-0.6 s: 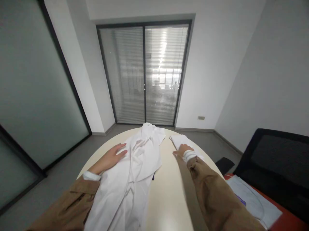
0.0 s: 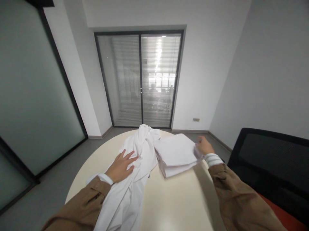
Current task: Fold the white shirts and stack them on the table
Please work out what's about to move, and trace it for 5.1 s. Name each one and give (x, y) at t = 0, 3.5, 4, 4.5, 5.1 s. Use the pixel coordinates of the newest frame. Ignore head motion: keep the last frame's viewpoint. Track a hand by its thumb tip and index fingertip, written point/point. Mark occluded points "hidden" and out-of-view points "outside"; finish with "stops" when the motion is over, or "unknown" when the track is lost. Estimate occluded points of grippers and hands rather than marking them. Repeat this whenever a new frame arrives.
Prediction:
pile of unfolded white shirts: (131, 176) (129, 163) (111, 156) (102, 158) (100, 160)
left hand: (132, 167)/(138, 158) (125, 173)/(122, 153) (104, 160)/(104, 147) (125, 152)/(123, 141) (146, 160)/(146, 151)

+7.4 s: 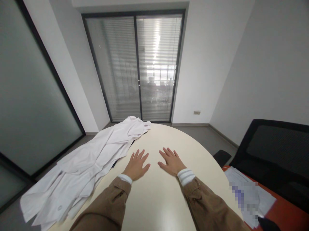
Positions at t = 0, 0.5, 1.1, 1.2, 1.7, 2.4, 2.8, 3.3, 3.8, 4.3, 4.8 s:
white button-up shirt: hidden hidden hidden hidden (96, 157) (106, 153) (122, 161) (126, 165) (129, 163) (136, 155) (139, 159)
left hand: (149, 165)/(149, 154) (149, 164)/(149, 154) (148, 163)/(148, 153) (146, 160)/(146, 150) (129, 150)/(128, 141) (138, 154)/(144, 145) (154, 165)/(163, 159) (157, 164)/(154, 147) (154, 160)/(157, 156) (128, 137)/(127, 132) (148, 155)/(148, 135)

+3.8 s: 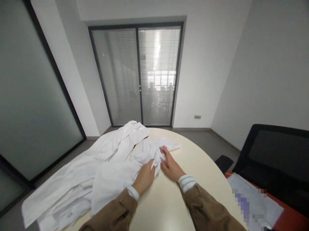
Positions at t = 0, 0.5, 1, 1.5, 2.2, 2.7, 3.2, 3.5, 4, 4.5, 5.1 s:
white button-up shirt: (130, 168) (137, 159) (140, 164) (141, 165) (150, 173) (149, 168) (146, 158) (147, 158) (152, 161) (155, 161) (155, 158)
left hand: (155, 165)/(158, 161) (130, 142)/(129, 136) (149, 160)/(149, 140) (141, 152)/(145, 148) unknown
right hand: (163, 162)/(163, 146) (167, 159)/(171, 148) (165, 157)/(161, 156) (158, 167)/(163, 146) (173, 151)/(169, 152) (169, 160)/(166, 149) (174, 152)/(185, 143) (171, 156)/(174, 145) (169, 157)/(177, 141) (172, 172)/(174, 152) (159, 178)/(160, 173)

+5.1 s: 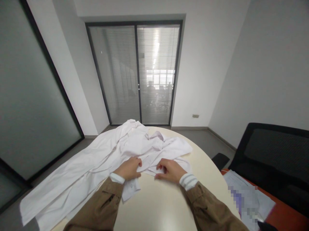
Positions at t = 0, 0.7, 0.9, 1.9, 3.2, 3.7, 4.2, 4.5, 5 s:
white button-up shirt: (154, 156) (153, 161) (151, 164) (155, 180) (154, 173) (158, 175) (154, 174) (156, 174) (157, 175)
left hand: (139, 175)/(141, 167) (140, 183)/(142, 171) (136, 173)/(137, 173) (138, 169)/(135, 177) (131, 156)/(131, 158) (141, 162)/(134, 162) (122, 151)/(121, 153) (142, 165)/(142, 160) (155, 209)/(155, 194)
right hand: (157, 175)/(158, 170) (154, 191)/(151, 180) (162, 189)/(157, 187) (164, 194)/(161, 177) (160, 147)/(159, 138) (183, 148)/(190, 154) (193, 144)/(192, 146) (185, 150)/(187, 140) (178, 156)/(185, 167)

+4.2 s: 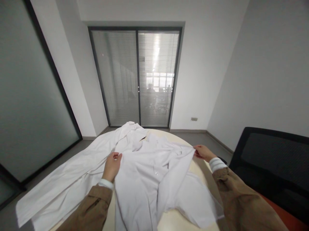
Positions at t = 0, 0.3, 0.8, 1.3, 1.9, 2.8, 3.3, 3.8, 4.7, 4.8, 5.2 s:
white button-up shirt: (152, 176) (155, 177) (156, 178) (156, 177) (156, 182) (155, 184) (149, 183) (149, 182) (145, 182) (146, 183) (148, 183)
left hand: (122, 154)/(121, 155) (141, 167)/(141, 162) (153, 211)/(153, 196) (146, 208)/(144, 200) (142, 185)/(144, 179) (133, 170)/(135, 162) (116, 155)/(116, 156) (116, 158)/(115, 157) unknown
right hand: (191, 147)/(190, 149) (184, 153)/(185, 143) (176, 158)/(183, 170) (181, 133)/(173, 131) (172, 179)/(174, 150) (168, 161)/(174, 153) (150, 163)/(149, 153) (144, 201)/(134, 176) (144, 154)/(139, 156) (151, 146)/(146, 147) (167, 161)/(167, 161)

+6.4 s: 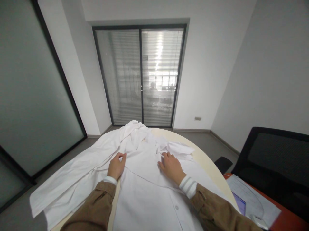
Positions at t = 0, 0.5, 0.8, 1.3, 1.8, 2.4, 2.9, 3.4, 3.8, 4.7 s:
left hand: (126, 154)/(125, 158) (126, 156)/(125, 155) (127, 159)/(127, 155) (130, 161)/(137, 156) (132, 161)/(137, 160) (126, 158)/(126, 160) (126, 154)/(126, 158) (127, 156)/(125, 159) (129, 158)/(127, 159) (130, 156)/(129, 157)
right hand: (161, 163)/(163, 157) (172, 151)/(171, 153) (178, 184)/(180, 179) (160, 159)/(162, 158) (145, 148)/(146, 152) (153, 166)/(160, 165) (169, 174)/(165, 171) (195, 193)/(181, 182) (191, 201)/(185, 188) (152, 151)/(155, 155)

